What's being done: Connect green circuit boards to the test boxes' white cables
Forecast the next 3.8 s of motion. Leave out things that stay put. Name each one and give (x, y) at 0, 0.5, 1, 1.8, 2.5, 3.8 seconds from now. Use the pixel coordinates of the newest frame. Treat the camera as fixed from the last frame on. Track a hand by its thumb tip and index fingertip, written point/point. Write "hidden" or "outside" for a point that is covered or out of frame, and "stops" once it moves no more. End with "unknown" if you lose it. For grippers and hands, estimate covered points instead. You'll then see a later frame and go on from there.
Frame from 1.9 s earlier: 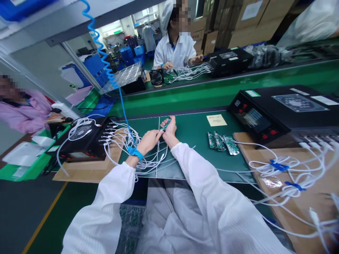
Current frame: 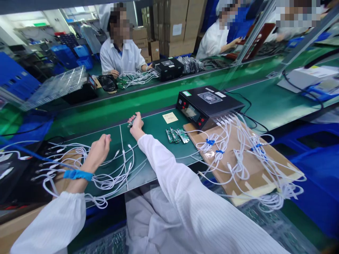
stack of green circuit boards: (132, 121) (136, 135) (147, 181) (156, 170) (158, 171) (153, 164)
left hand: (111, 136)/(111, 142) (117, 137)/(105, 150) (130, 175)/(114, 183) (145, 166)/(133, 175) (154, 173)/(148, 180) (152, 165)/(149, 161)
right hand: (135, 113)/(136, 116) (138, 121)/(138, 128) (144, 165)/(143, 175) (158, 155)/(154, 163) (159, 156)/(155, 164) (163, 152)/(154, 155)

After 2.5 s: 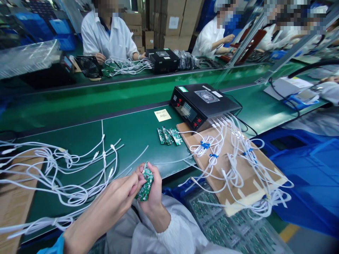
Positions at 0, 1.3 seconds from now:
stack of green circuit boards: (146, 182) (140, 173)
left hand: (141, 185)/(132, 194) (139, 174)/(136, 169)
right hand: (148, 163)/(143, 172) (153, 157)/(141, 161)

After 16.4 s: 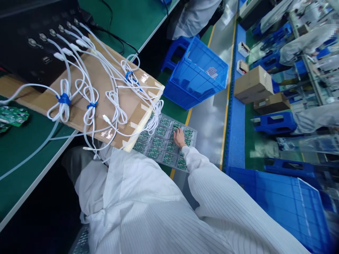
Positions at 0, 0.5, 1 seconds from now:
right hand: (174, 132)/(176, 129) (176, 130)/(176, 128) (159, 147)/(156, 142)

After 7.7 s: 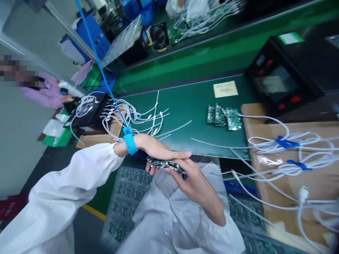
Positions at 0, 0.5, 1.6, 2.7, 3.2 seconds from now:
stack of green circuit boards: (167, 166) (174, 148) (144, 127) (129, 99) (133, 97)
left hand: (185, 132)/(178, 144) (193, 150)/(180, 153) (148, 121)/(153, 123) (131, 92)/(128, 91) (140, 92)/(136, 91)
right hand: (167, 169)/(164, 167) (176, 151)/(179, 149) (146, 123)/(147, 114) (153, 114)/(152, 112) (156, 112)/(153, 112)

